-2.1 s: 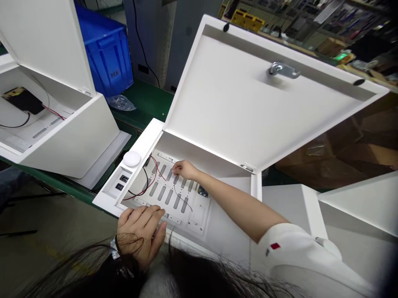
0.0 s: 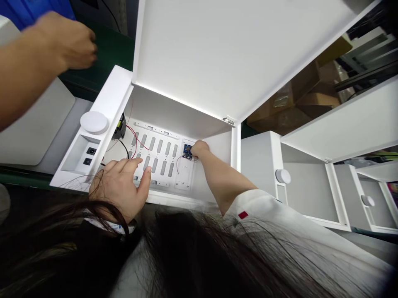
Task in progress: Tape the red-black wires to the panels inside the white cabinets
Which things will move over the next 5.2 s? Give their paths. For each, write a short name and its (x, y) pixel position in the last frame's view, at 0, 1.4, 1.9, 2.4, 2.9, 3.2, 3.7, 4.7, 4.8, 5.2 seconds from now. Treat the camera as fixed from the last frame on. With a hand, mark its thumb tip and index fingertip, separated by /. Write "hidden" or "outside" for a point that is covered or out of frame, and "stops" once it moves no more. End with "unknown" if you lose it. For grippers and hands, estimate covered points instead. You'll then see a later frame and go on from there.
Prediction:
roll of double-sided tape with yellow core: (109, 226) hidden hidden hidden (113, 218) (150, 186) (181, 179) (214, 161) (213, 163) (215, 177)
thin gray circuit board wire: (178, 161) hidden hidden hidden (193, 168) hidden hidden (246, 210) stops

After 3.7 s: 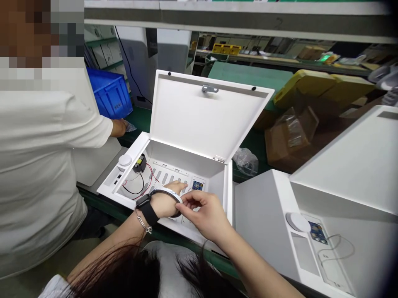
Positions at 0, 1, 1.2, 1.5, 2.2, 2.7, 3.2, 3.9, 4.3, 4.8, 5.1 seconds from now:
roll of double-sided tape with yellow core: (167, 197) (175, 179) (174, 180) (175, 188) (171, 186) (167, 176) (153, 155) (131, 164) stops
left hand: (183, 204)/(189, 190) (175, 192)/(179, 189) (175, 193)/(180, 186) (173, 187)/(176, 183) (174, 186)/(177, 185) (171, 174)/(175, 173) (152, 148)/(152, 148) (127, 161)/(124, 156) (129, 162)/(128, 156) stops
right hand: (178, 205)/(179, 207) (189, 185)/(184, 167) (186, 185)/(181, 175) (188, 186)/(184, 186) (180, 186)/(176, 187) (172, 173)/(176, 180) (165, 148)/(168, 156) (164, 186)/(164, 184) (154, 179)/(153, 178) stops

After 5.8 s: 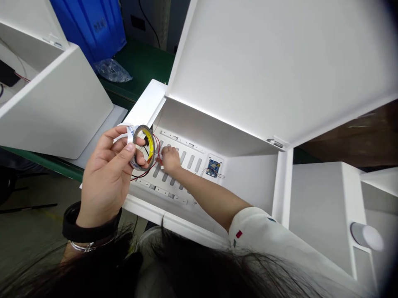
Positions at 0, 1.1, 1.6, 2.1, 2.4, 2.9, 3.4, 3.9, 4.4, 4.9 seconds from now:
roll of double-sided tape with yellow core: (142, 147) (145, 150) (145, 150) (145, 151) (145, 151) (157, 157) (165, 166) (163, 164) (154, 164) (151, 156)
thin gray circuit board wire: hidden (203, 175) (203, 175) hidden hidden hidden hidden hidden hidden (200, 183)
left hand: (134, 145)/(131, 129) (137, 150)/(132, 131) (136, 150)/(132, 131) (136, 150)/(133, 132) (137, 150)/(133, 133) (157, 161)/(156, 135) (171, 172)/(176, 149) (168, 170)/(168, 168) (155, 151)/(152, 154) (154, 151)/(148, 145)
right hand: (159, 158)/(163, 153) (202, 161)/(203, 158) (203, 161)/(206, 160) unknown

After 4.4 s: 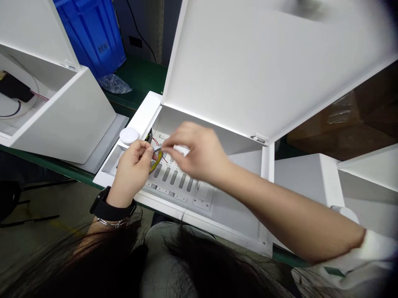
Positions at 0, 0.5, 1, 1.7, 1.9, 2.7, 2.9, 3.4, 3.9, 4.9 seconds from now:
roll of double-sided tape with yellow core: (154, 160) (151, 154) (149, 152) (150, 152) (150, 152) (151, 152) (151, 152) (157, 155) (160, 157) (159, 160)
left hand: (154, 149)/(152, 152) (154, 149)/(149, 144) (156, 151)/(150, 146) (157, 151)/(151, 146) (157, 151)/(151, 146) (158, 152)/(151, 146) (158, 152)/(151, 146) (161, 157)/(159, 143) (169, 165)/(170, 148) (162, 163)/(159, 166)
right hand: (167, 146)/(165, 149) (177, 164)/(178, 160) (174, 167)/(175, 165) (175, 166)/(174, 164) (175, 166)/(173, 164) (174, 166)/(176, 164) (171, 168)/(176, 163) (174, 167)/(177, 158) (166, 162)/(160, 162) (162, 164)/(163, 170)

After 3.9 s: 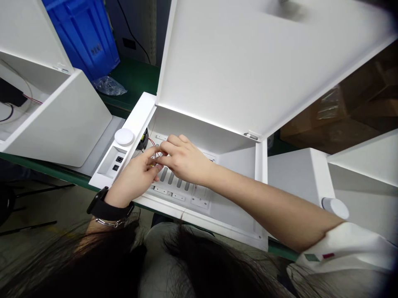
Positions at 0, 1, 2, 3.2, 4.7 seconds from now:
left hand: (165, 164)/(166, 148) (158, 162)/(155, 165) (150, 155)/(148, 152) (150, 155)/(149, 153) (146, 148)/(144, 139)
right hand: (162, 162)/(156, 161) (157, 164)/(159, 169) (188, 168)/(190, 165) (188, 174)/(186, 170) unknown

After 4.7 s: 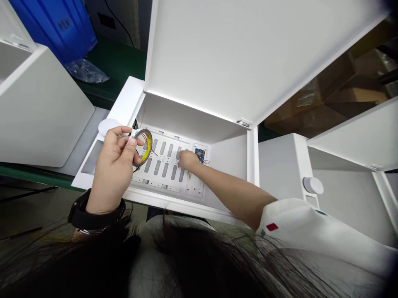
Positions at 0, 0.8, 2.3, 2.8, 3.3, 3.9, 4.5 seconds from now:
roll of double-sided tape with yellow core: (141, 147) (132, 142) hidden hidden (19, 295) (94, 197) (77, 217)
left hand: (137, 140)/(133, 129) (133, 135)/(136, 149) unknown

